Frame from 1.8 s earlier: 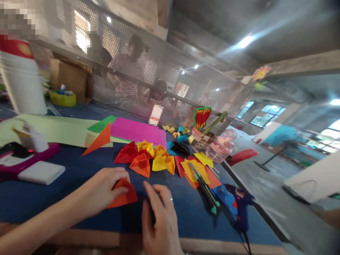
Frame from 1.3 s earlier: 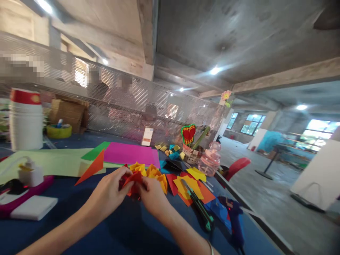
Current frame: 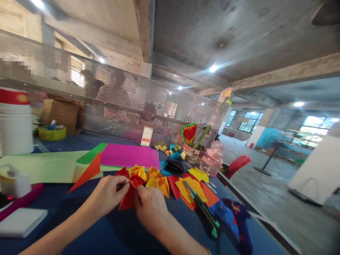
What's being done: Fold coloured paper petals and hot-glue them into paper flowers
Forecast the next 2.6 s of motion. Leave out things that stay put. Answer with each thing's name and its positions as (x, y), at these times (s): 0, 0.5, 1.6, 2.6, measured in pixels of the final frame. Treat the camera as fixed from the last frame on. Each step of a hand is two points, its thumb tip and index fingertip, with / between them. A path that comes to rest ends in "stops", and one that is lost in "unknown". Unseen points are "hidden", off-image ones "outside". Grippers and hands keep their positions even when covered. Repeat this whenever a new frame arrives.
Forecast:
orange paper sheet: (89, 173) (89, 173) (89, 173) (92, 163)
left hand: (130, 184)/(129, 192) (128, 187)/(127, 191) (129, 182)/(130, 182) (87, 170)/(84, 170)
right hand: (138, 194)/(137, 197) (142, 196)/(138, 198) (143, 190)/(137, 188) (140, 184)/(140, 180)

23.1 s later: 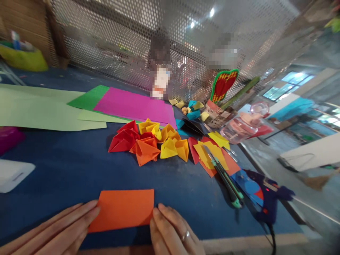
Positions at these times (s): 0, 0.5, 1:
orange paper sheet: (124, 209) (113, 214) (106, 224)
right hand: (159, 216)/(150, 220) (119, 217)/(123, 189) (126, 225)/(116, 206)

